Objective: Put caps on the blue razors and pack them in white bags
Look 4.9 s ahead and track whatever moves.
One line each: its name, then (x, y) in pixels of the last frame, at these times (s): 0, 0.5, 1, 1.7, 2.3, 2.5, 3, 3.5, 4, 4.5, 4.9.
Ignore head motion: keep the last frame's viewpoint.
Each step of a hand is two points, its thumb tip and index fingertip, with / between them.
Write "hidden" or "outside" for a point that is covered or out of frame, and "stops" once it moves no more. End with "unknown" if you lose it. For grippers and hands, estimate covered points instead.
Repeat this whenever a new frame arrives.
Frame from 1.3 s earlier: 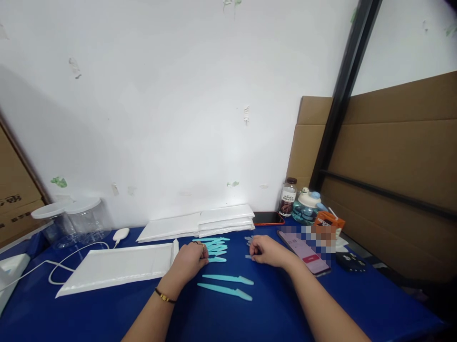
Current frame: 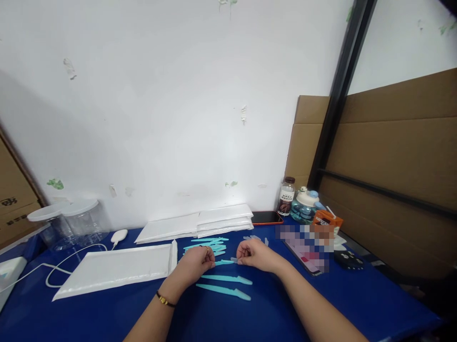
blue razor: (217, 263) (221, 262) (222, 276) stops
blue razor: hidden hidden (210, 253) (215, 259) (222, 269) (219, 270) (219, 270) (219, 270) (219, 270) (219, 270) hidden
blue razor: hidden hidden hidden hidden hidden hidden (210, 253) (211, 246) (219, 247) (222, 260) (218, 269)
clear razor cap: (234, 259) (234, 260) (241, 270) (241, 270) hidden hidden hidden hidden hidden hidden hidden
clear razor cap: hidden hidden (252, 241) (236, 256) (235, 266) (236, 267) (236, 267) (236, 267) (236, 267) hidden hidden
clear razor cap: hidden hidden hidden hidden hidden hidden (262, 242) (244, 238) (237, 240) (236, 255) (234, 262)
left hand: (212, 264)/(213, 264) (215, 264)/(215, 264) (209, 258)/(212, 252) (215, 255)/(215, 262) (220, 264)/(222, 269) (208, 253)/(210, 253) (210, 253)/(212, 251) (211, 244)/(212, 247) (216, 245)/(217, 249) (223, 257)/(222, 261) (201, 253)/(202, 248)
right hand: (238, 264)/(239, 261) (237, 265)/(237, 263) (256, 244)/(251, 245) (241, 259)/(240, 258) (239, 265)/(236, 264) (261, 240)/(253, 238) (270, 250)/(266, 250) (246, 237)/(245, 234) (241, 234)/(242, 239) (240, 236)/(242, 243) (258, 247)/(256, 246)

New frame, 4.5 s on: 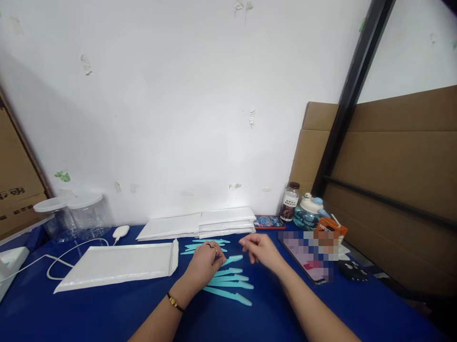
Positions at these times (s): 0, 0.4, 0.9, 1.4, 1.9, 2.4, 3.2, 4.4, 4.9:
blue razor: (224, 262) (220, 271) (220, 271) (220, 271) (220, 271) hidden hidden hidden hidden
blue razor: hidden (208, 249) (211, 244) (222, 245) (221, 243) (225, 267) (223, 265) hidden hidden
blue razor: hidden hidden hidden hidden hidden hidden (217, 249) (221, 263) (221, 263)
blue razor: hidden hidden hidden hidden hidden hidden hidden (210, 246) (220, 248)
clear razor cap: hidden (257, 250) (243, 245) (240, 245) (238, 242) hidden hidden hidden hidden
left hand: (225, 259)/(224, 263) (202, 254)/(204, 248) (208, 245)/(209, 249) (214, 247)/(215, 249) (215, 246)/(216, 248) (224, 265)/(224, 259) (212, 250)/(212, 252) (202, 250)/(203, 249) (208, 250)/(208, 250)
right hand: (243, 239)/(244, 246) (260, 251)/(258, 250) (244, 246)/(246, 248) (241, 241)/(242, 246) (241, 238)/(241, 245) (243, 247)/(245, 254) (247, 246)/(247, 248) (243, 254)/(239, 251) (239, 247)/(235, 248)

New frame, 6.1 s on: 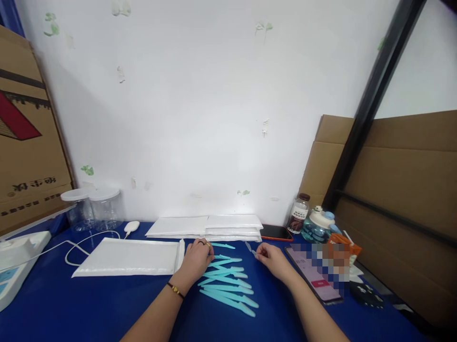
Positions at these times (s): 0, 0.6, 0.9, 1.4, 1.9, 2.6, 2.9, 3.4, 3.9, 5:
bunch of blue razors: hidden hidden hidden hidden hidden hidden hidden (229, 287) (236, 294) (234, 261)
blue razor: (216, 256) (226, 256) (223, 260) (226, 269) (226, 269) (226, 269) (226, 269) (225, 274) (265, 245) hidden
blue razor: (222, 245) (222, 245) (222, 245) (217, 257) (216, 247) (226, 254) (227, 253) (221, 246) hidden hidden
clear razor cap: hidden hidden (248, 245) (245, 249) (244, 247) (239, 251) (238, 250) (232, 242) hidden hidden
left hand: (212, 255)/(212, 256) (221, 257)/(220, 258) (221, 258)/(222, 254) (214, 257)/(215, 257) (210, 243)/(209, 251) (222, 250)/(221, 264) (230, 262)/(224, 263) (218, 250)/(220, 256) (229, 315)/(232, 277) (242, 261)/(243, 266)
right hand: (258, 256)/(258, 258) (241, 257)/(238, 257) (249, 255)/(245, 255) (251, 251)/(247, 253) (249, 249)/(248, 253) (242, 251)/(239, 251) (241, 251)/(238, 250) (235, 266)/(229, 268) (260, 244)/(261, 241) (241, 265)/(241, 253)

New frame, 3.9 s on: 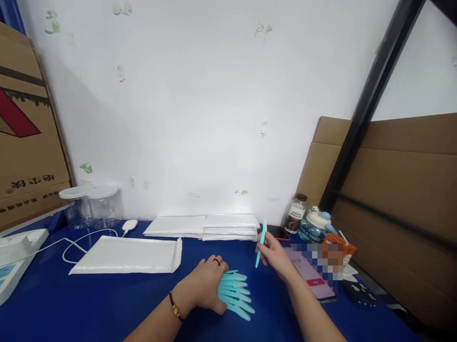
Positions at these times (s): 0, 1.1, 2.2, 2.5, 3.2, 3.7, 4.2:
white padded bag: (129, 256) (129, 256) (128, 259) (177, 243) (200, 257) (193, 262) (175, 270)
bunch of blue razors: (232, 292) (230, 259) (273, 250) (264, 249) (249, 217) (240, 210) (215, 225)
left hand: (225, 312)/(229, 275) (238, 259)/(239, 264) (154, 274)/(170, 236) (193, 252)/(194, 228) (218, 270)/(219, 231) (218, 277)/(218, 230) (214, 270)/(212, 217)
right hand: (257, 243)/(258, 241) (238, 263)/(237, 251) (263, 236)/(264, 235) (255, 238)/(255, 241) (250, 187)/(250, 193) (237, 183)/(240, 187) (198, 219)/(202, 218)

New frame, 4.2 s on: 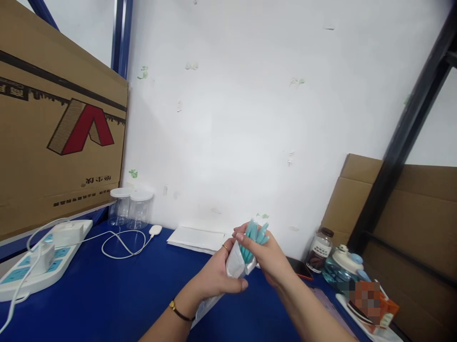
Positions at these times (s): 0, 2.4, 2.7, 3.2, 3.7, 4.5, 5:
white padded bag: (223, 277) (250, 307) (247, 249) (250, 241) (253, 237) stops
white padded bag: (196, 238) (196, 238) (196, 238) (196, 238) (189, 232) (227, 261) (225, 252)
left hand: (249, 288)/(245, 235) (245, 301)/(250, 296) (201, 228)/(206, 230) (187, 238)/(185, 238) (183, 230)/(186, 229) (214, 242)/(234, 240) (219, 232)/(227, 227)
right hand: (239, 234)/(239, 234) (273, 337)/(261, 327) (281, 230)/(277, 225) (246, 242)/(244, 234) (214, 235)/(210, 234) (248, 284)/(245, 265) (255, 275)/(252, 259)

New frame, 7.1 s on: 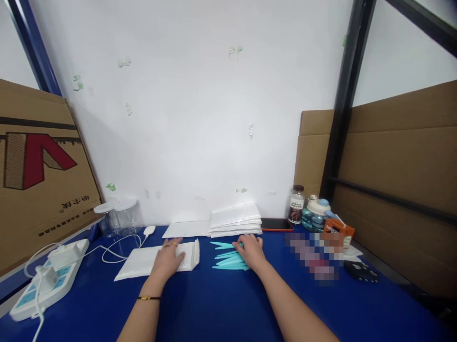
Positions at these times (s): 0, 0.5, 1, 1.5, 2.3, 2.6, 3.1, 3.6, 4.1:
white padded bag: (158, 260) (167, 265) stops
blue razor: hidden (227, 250) (230, 242) (225, 242) (217, 238) stops
blue razor: hidden hidden hidden hidden (233, 250) (232, 249) (219, 241) stops
blue razor: hidden hidden hidden hidden hidden hidden (231, 254) (232, 253) (217, 242)
left hand: (186, 248)/(182, 240) (200, 264)/(196, 245) (217, 241)/(219, 245) (217, 240)/(218, 245) (221, 245)/(223, 242) (226, 251)/(226, 253) (211, 242)/(212, 241) (224, 253)/(224, 253) (210, 243)/(211, 238)
right hand: (235, 242)/(239, 247) (236, 246)/(239, 249) (244, 241)/(242, 247) (237, 241)/(237, 244) (245, 247)/(246, 247) (243, 246)/(243, 247) (255, 241)/(254, 242) (240, 253)/(242, 252) (252, 242)/(252, 243)

